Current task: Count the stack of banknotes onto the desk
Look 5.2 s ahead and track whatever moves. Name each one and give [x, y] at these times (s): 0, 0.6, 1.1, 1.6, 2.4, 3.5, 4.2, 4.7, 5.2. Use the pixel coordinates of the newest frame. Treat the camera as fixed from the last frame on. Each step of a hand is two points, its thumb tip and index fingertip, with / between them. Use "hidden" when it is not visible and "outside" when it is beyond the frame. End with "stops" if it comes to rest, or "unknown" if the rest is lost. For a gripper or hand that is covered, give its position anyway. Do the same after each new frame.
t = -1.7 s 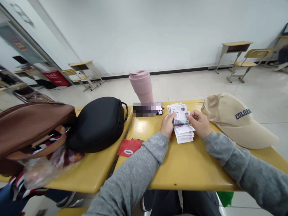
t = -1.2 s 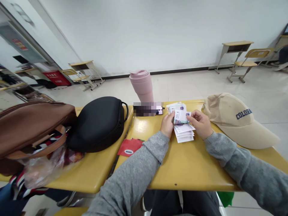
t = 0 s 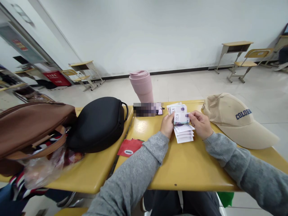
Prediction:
left hand: [176, 112]/[177, 113] [176, 112]/[178, 112] [179, 114]/[179, 112] [179, 114]/[179, 112] [176, 112]/[178, 112] [176, 112]/[178, 113] [177, 113]/[178, 112] [181, 116]/[179, 112] [176, 112]/[178, 113]

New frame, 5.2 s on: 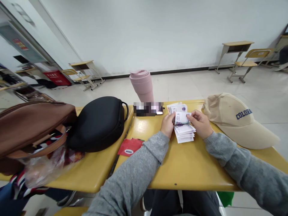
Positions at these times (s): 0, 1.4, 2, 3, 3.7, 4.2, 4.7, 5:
left hand: [177, 111]/[178, 113] [177, 112]/[178, 114] [177, 112]/[179, 113] [181, 115]/[180, 112] [176, 111]/[178, 112] stops

